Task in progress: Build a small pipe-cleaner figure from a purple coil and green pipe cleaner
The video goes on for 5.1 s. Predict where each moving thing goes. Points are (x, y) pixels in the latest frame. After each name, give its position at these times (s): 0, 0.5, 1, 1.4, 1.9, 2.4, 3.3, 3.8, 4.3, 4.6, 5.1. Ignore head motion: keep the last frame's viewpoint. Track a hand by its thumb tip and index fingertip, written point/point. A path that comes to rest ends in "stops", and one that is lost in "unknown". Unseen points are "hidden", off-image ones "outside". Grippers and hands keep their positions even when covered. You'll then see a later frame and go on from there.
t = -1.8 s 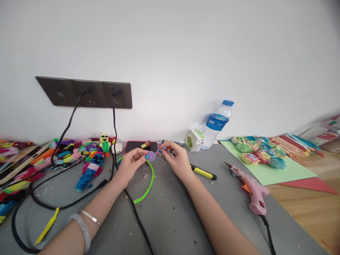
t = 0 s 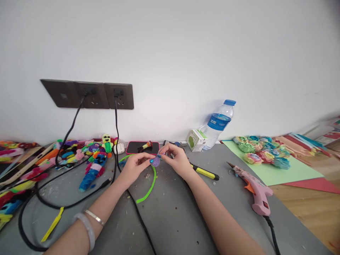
purple pipe-cleaner coil: (156, 161) (156, 162) (152, 154) (154, 158) (156, 161) (158, 164) (158, 166) (158, 166) (157, 164) (154, 157) (149, 152)
left hand: (152, 160)/(155, 158) (152, 160)/(156, 157) (149, 153)/(149, 152) (153, 157)/(151, 158) (154, 159)/(152, 161) (155, 162)/(153, 164) (156, 164)/(154, 167) (155, 165)/(154, 167) (154, 162)/(154, 162) (145, 149)/(151, 153) (149, 152)/(148, 152)
right hand: (161, 154)/(161, 155) (160, 153)/(161, 154) (162, 151)/(162, 151) (161, 152)/(161, 152) (160, 153)/(159, 153) (158, 153)/(154, 155) (156, 156)/(152, 158) (156, 156)/(152, 157) (158, 153)/(155, 154) (161, 148)/(160, 149) (159, 151)/(158, 152)

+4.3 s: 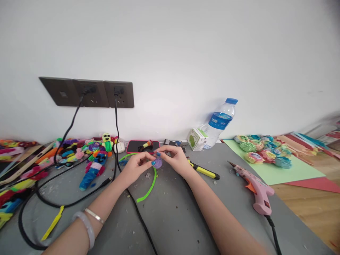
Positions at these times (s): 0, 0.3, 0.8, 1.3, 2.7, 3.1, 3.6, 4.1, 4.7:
purple pipe-cleaner coil: (158, 163) (154, 156) (149, 151) (153, 148) (159, 140) stops
left hand: (155, 161)/(155, 162) (145, 148)/(151, 152) (149, 151)/(149, 151) (135, 145)/(138, 143) (142, 149)/(146, 149) (139, 147)/(140, 143) (144, 149)/(144, 158) (147, 154)/(147, 152) (146, 151)/(146, 149)
right hand: (158, 152)/(155, 153) (162, 147)/(161, 148) (160, 150)/(158, 151) (163, 145)/(163, 146) (170, 139)/(170, 141) stops

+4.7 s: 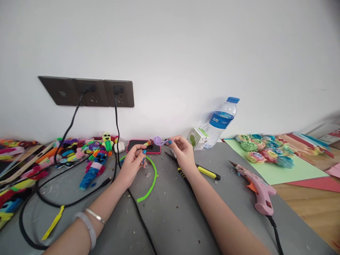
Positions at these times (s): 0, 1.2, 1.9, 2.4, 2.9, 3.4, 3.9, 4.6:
purple pipe-cleaner coil: (157, 141) (157, 141) (156, 141) (152, 155) (152, 157) (154, 158) (157, 162) (158, 164)
left hand: (147, 150)/(146, 148) (151, 155)/(150, 156) (144, 149)/(145, 147) (149, 152)/(148, 151) (149, 152)/(150, 153) (153, 156)/(153, 156) (155, 160)/(154, 161) (156, 162)/(155, 164)
right hand: (169, 140)/(169, 141) (169, 140)/(169, 141) (168, 141)/(168, 142) (162, 148)/(159, 148) (162, 148)/(160, 148) (161, 149)/(160, 148) (160, 149)/(159, 150) (158, 153)/(157, 153)

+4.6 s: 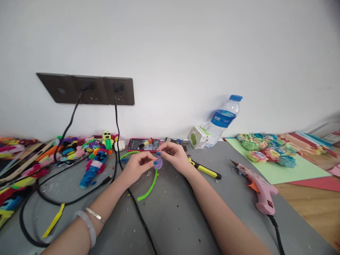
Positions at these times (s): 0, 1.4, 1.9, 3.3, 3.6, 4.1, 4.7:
purple pipe-cleaner coil: (158, 163) (159, 165) (159, 164) (159, 165) (156, 158) (156, 155) (155, 155)
left hand: (156, 161)/(155, 163) (157, 162)/(155, 164) (157, 162)/(155, 164) (157, 163)/(155, 164) (151, 151)/(154, 153) (154, 157)/(154, 153) (154, 154)/(153, 154)
right hand: (158, 152)/(157, 152) (157, 153)/(155, 153) (156, 154)/(155, 153) (156, 154)/(155, 153) (160, 148)/(160, 147) stops

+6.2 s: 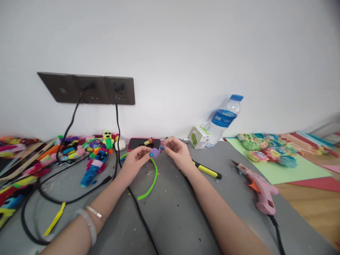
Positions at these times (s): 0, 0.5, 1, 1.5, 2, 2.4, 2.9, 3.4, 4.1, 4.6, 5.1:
purple pipe-cleaner coil: (155, 152) (152, 149) (150, 146) (149, 147) (147, 145) (147, 145) (147, 146) (149, 148) stops
pink hot glue gun: (261, 185) (261, 185) (275, 182) (292, 177) (194, 138) (178, 152) (177, 152) stops
left hand: (154, 153)/(153, 152) (151, 152)/(148, 152) (150, 150)/(146, 149) (149, 149)/(147, 149) (147, 149)/(145, 149) (146, 151)/(145, 149) stops
right hand: (162, 146)/(163, 145) (187, 133)/(180, 132) unknown

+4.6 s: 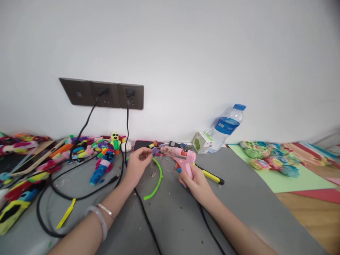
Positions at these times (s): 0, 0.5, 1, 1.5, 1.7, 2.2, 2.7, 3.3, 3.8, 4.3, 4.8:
pink hot glue gun: (181, 155) (181, 155) (180, 155) (181, 155) (181, 155) (181, 154) (200, 146) (266, 193) stops
right hand: (177, 171)/(177, 173) (178, 171)/(182, 176) (177, 171)/(181, 177) (178, 171)/(183, 177) (178, 172)/(182, 177) (178, 171)/(176, 171) (199, 159)/(189, 161) (256, 191)/(274, 220) (203, 164)/(202, 167) (167, 152)/(166, 151) (169, 152)/(167, 153)

